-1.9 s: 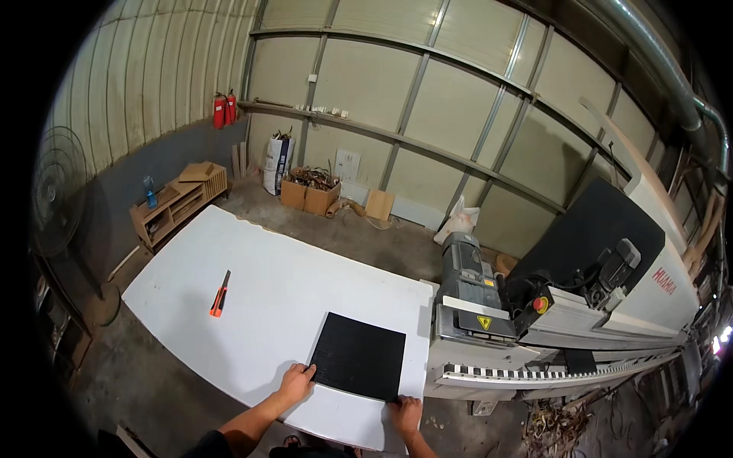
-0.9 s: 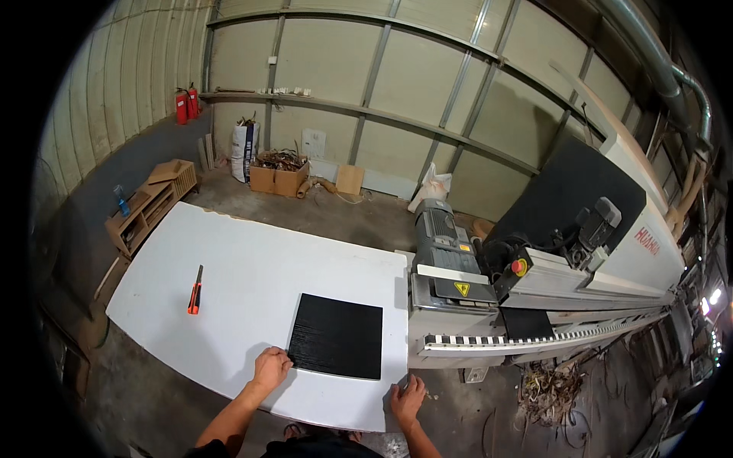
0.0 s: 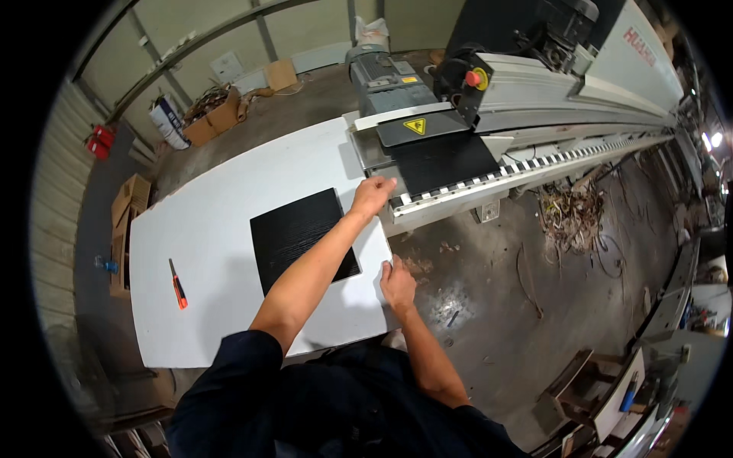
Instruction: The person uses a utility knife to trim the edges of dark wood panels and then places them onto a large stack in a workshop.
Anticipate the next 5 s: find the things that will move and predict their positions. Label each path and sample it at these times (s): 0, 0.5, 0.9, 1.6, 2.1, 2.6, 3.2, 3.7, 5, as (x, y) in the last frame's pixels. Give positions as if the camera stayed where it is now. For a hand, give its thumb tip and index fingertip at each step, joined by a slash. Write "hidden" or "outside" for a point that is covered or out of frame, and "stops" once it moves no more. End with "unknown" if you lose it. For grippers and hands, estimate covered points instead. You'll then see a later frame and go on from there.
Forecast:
orange utility knife: (178, 285) (178, 285) (178, 285) (178, 285) (178, 285) (178, 285) (178, 285) (178, 285) (231, 314)
black wood-grain panel: (443, 161) (373, 177) (301, 233) (303, 242) (303, 241) (300, 239) (290, 228) stops
left hand: (396, 183)/(391, 188) (329, 195)/(336, 195) (266, 259)/(271, 255) (285, 295)/(267, 270) (285, 295)/(268, 271) (286, 293)/(268, 271) (347, 298)/(327, 279) (372, 301)/(357, 281) (246, 334)/(234, 327)
right hand: (388, 264)/(397, 257) (390, 264)/(398, 256) (381, 267)/(390, 246) (365, 270)/(369, 257) (365, 269)/(371, 258) (364, 265)/(373, 257) (356, 255)/(369, 250) (357, 257)/(370, 254) (341, 255)/(329, 262)

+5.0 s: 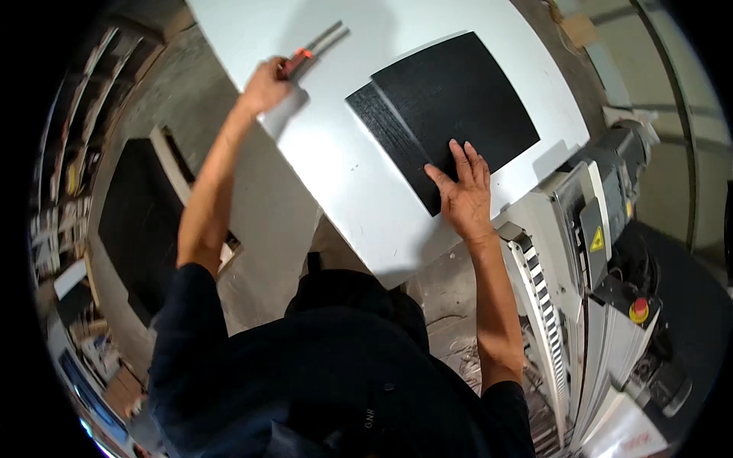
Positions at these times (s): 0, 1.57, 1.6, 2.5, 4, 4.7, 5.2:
orange utility knife: (305, 54) (386, 220) (392, 224) (297, 109) (294, 80) stops
black wood-grain panel: (456, 101) (456, 101) (456, 101) (456, 101) (445, 123) (440, 120) (439, 124)
left hand: (286, 83)/(289, 64) (382, 233)/(371, 206) (380, 232)/(368, 206) (298, 127)/(282, 112) (359, 112)/(363, 98) (353, 114)/(362, 74) (370, 82)/(372, 70)

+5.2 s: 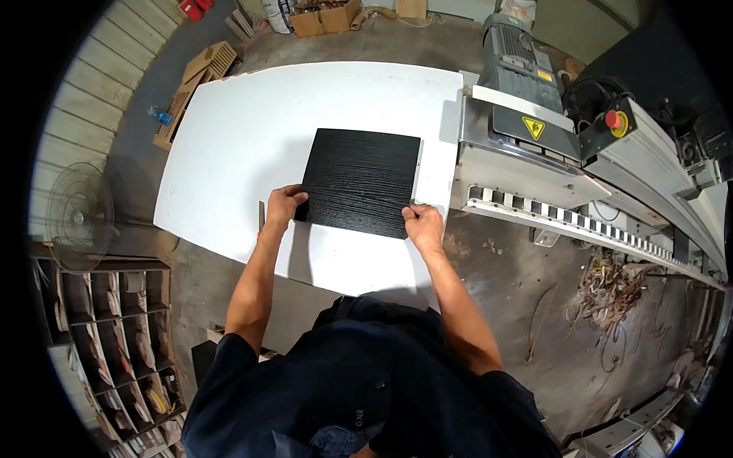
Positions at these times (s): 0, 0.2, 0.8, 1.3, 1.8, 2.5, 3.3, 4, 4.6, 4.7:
black wood-grain panel: hidden (608, 233) (608, 233) (608, 233) (608, 233) (608, 233) (608, 233) (406, 163) (339, 182) (341, 181)
left hand: (305, 195)/(302, 187) (303, 195)/(301, 189) (317, 224)/(317, 192) (318, 223)/(317, 193) (310, 222)/(313, 190) (308, 223)/(310, 189) (411, 191)/(409, 171) (358, 163)/(362, 160) (315, 215)/(306, 184) (317, 221)/(308, 183)
right hand: (405, 210)/(409, 211) (404, 211)/(407, 211) (407, 240)/(411, 213) (413, 240)/(413, 213) (408, 238)/(407, 209) (401, 239)/(405, 209) (402, 239)/(422, 218) (436, 224)/(448, 213) (407, 236)/(416, 217) (407, 237)/(415, 218)

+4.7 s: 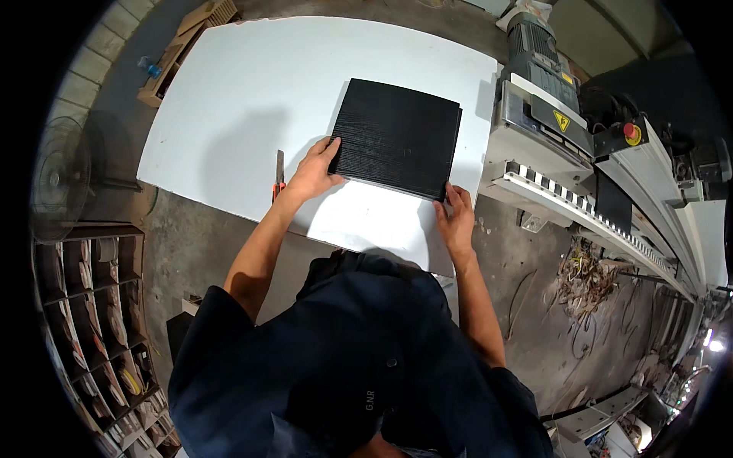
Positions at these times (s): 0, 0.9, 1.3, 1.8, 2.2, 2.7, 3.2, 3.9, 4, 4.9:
black wood-grain panel: (613, 202) (613, 202) (613, 202) (546, 142) (488, 147) (400, 137) stops
left hand: (341, 179)/(337, 138) (338, 179)/(337, 145) (336, 179)/(335, 146) (392, 170)/(384, 140) (446, 155)/(446, 145) (340, 136)/(334, 115) (338, 177)/(341, 143) (337, 177)/(338, 146) (337, 177)/(338, 147) (331, 178)/(333, 147)
right hand: (438, 204)/(448, 185) (437, 204)/(446, 190) (435, 207)/(443, 191) (504, 154)/(496, 158) (438, 193)/(431, 196) (447, 203)/(457, 195) (438, 206)/(449, 195) (440, 203)/(451, 197) (441, 204)/(450, 197) (437, 205)/(443, 200)

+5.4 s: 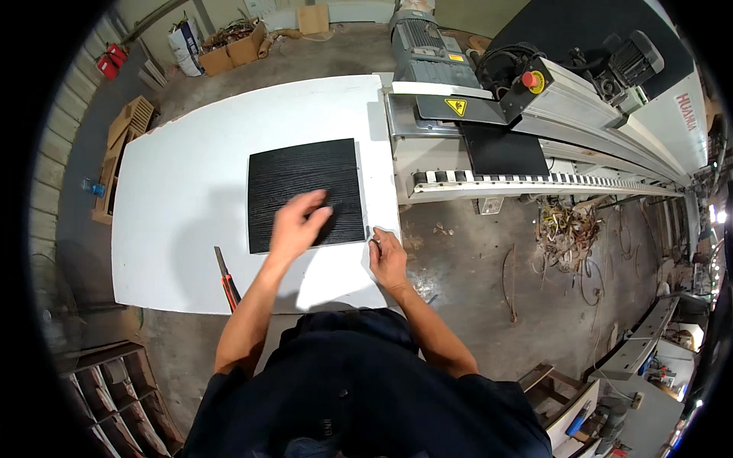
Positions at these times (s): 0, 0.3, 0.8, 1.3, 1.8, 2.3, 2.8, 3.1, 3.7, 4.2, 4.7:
black wood-grain panel: hidden hidden hidden hidden hidden hidden hidden (380, 193) (332, 194) (327, 197) (332, 194)
black wood-grain panel: hidden hidden hidden hidden hidden hidden hidden (379, 199) (332, 204) (327, 207) (332, 204)
black wood-grain panel: hidden hidden hidden hidden hidden hidden hidden (349, 229) (317, 230) (310, 234) (300, 234)
black wood-grain panel: (305, 192) (305, 192) (305, 192) hidden hidden hidden hidden (370, 217) (329, 225) stops
black wood-grain panel: (504, 150) (504, 150) (419, 150) (274, 207) (260, 212) (341, 279) (365, 295) (303, 309) (253, 324) (231, 347) (227, 304)
left hand: (328, 212)/(322, 194) (409, 164)/(404, 162) (364, 159)/(366, 156) (260, 206)/(266, 201) (269, 201)/(268, 206) (333, 275)/(323, 265) (371, 252)/(365, 235) (316, 244)/(302, 186) (282, 249)/(255, 196) (277, 247)/(248, 200) (285, 245)/(254, 199)
right hand: (374, 244)/(376, 231) (373, 243)/(375, 231) (385, 239)/(388, 226) (377, 190)/(375, 192) (355, 196)/(358, 198) (424, 271)/(427, 279) (442, 290)/(439, 290) (423, 264)/(432, 239) (383, 252)/(398, 221) (386, 247)/(418, 205) (395, 244)/(413, 214)

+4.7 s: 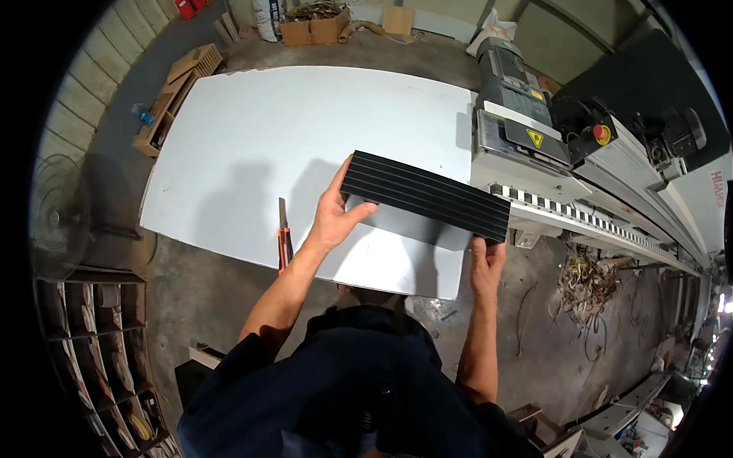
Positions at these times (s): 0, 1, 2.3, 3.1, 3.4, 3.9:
black wood-grain panel: (420, 212) (435, 235) outside outside stops
left hand: (377, 209)/(356, 159) (398, 259)/(362, 223) outside outside outside outside
right hand: (472, 238)/(489, 218) (488, 248)/(499, 222) outside/(313, 454) (262, 454)/(259, 444) (263, 457)/(262, 451) (262, 454)/(262, 450)

